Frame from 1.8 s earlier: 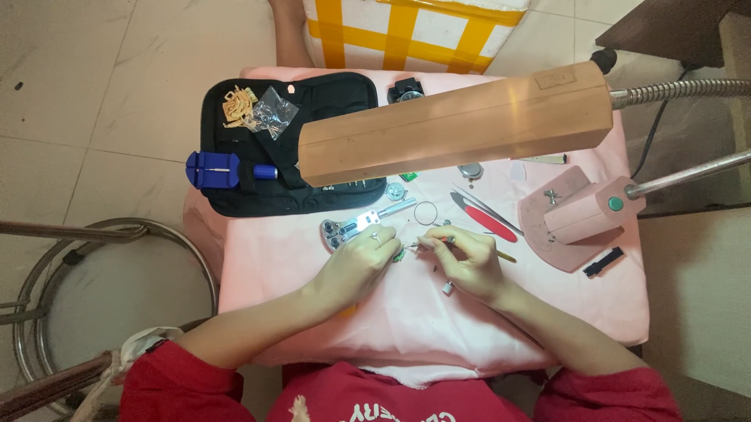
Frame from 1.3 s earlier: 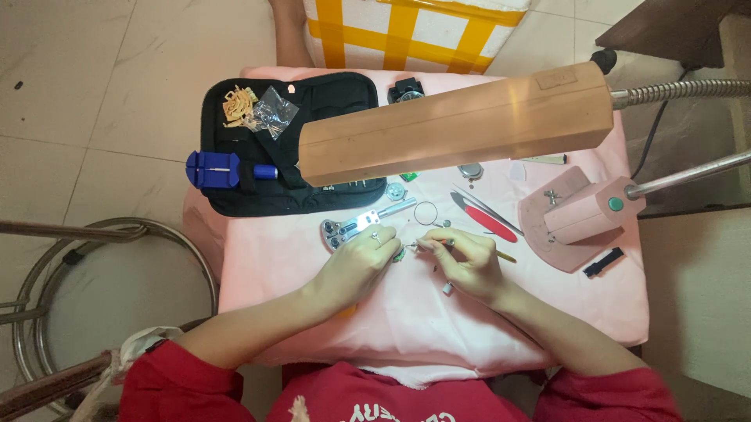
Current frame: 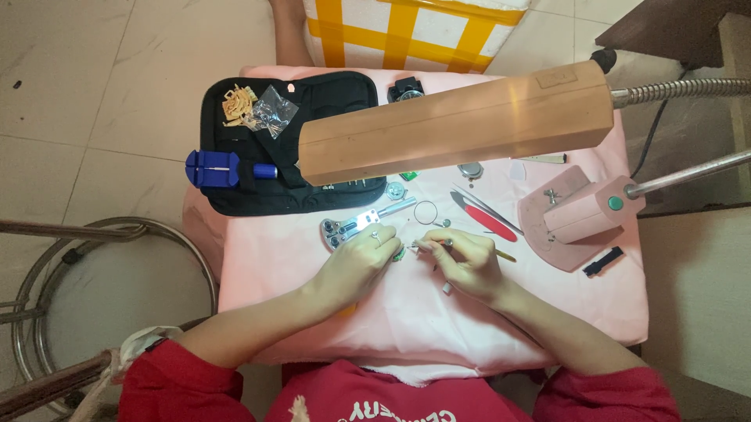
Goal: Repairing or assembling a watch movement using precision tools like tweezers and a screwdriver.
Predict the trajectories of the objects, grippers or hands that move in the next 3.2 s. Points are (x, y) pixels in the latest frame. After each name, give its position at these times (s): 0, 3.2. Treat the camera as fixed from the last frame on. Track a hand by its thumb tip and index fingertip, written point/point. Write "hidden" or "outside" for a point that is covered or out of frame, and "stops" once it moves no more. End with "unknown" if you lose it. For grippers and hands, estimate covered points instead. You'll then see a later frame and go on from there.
left hand: (389, 255)/(396, 241) (382, 245)/(386, 254)
right hand: (425, 241)/(423, 248) outside

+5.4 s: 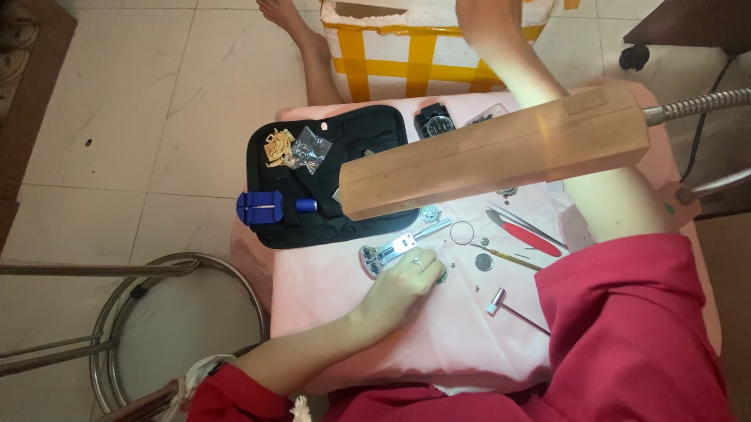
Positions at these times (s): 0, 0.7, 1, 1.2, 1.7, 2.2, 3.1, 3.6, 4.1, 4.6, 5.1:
small precision screwdriver: hidden (481, 245) (504, 249) (491, 260) (490, 260) (473, 263) stops
right hand: outside/(459, 0) (455, 236)/(449, 224) (480, 251)/(478, 244) (477, 258)/(469, 254) (478, 257)/(471, 258) (467, 262)/(462, 265) stops

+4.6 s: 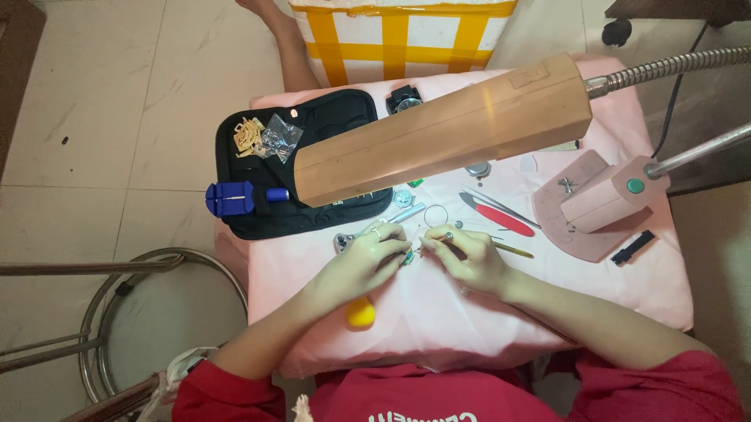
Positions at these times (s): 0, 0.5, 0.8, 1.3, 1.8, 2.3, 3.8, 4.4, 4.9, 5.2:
small precision screwdriver: (437, 240) (439, 241) (441, 239) (454, 231) (457, 243) (460, 256) stops
silver metal tweezers: (502, 207) (502, 207) (502, 207) (502, 207) (502, 207) (502, 207) (484, 197) (477, 201) (462, 235) (469, 233)
red-handled tweezers: (498, 216) (498, 216) (498, 216) (498, 216) hidden hidden (489, 214) (503, 240) stops
right hand: (431, 240)/(425, 244) (431, 238)/(426, 244) (432, 238)/(426, 243) (446, 226)/(444, 232) (464, 211)/(467, 219) (469, 220)/(463, 214) (493, 204)/(474, 188) (469, 209)/(462, 196) (458, 236)/(461, 238) (461, 235)/(468, 237)

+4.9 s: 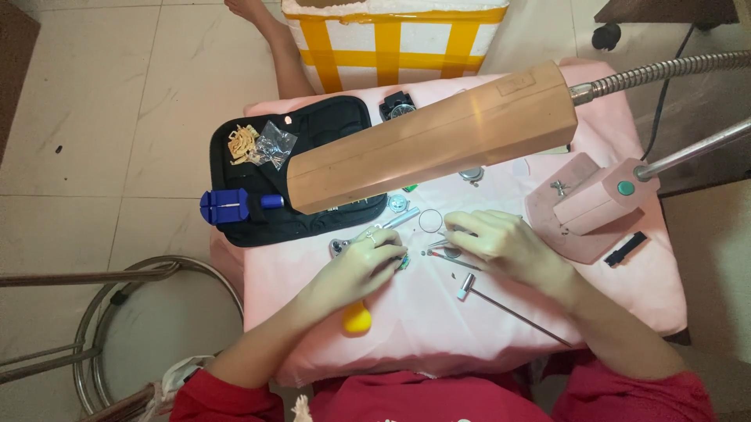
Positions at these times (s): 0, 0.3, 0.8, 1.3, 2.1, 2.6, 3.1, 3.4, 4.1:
silver metal tweezers: (452, 241) (459, 240) (453, 242) (449, 247) (435, 253) stops
right hand: (452, 241)/(455, 243) (456, 240)/(462, 241) (454, 240)/(459, 242) (444, 246)/(448, 246) (433, 257)/(441, 257) (436, 258)/(440, 257) (437, 258)/(440, 258) (437, 257)/(437, 260) (437, 258)/(434, 257)

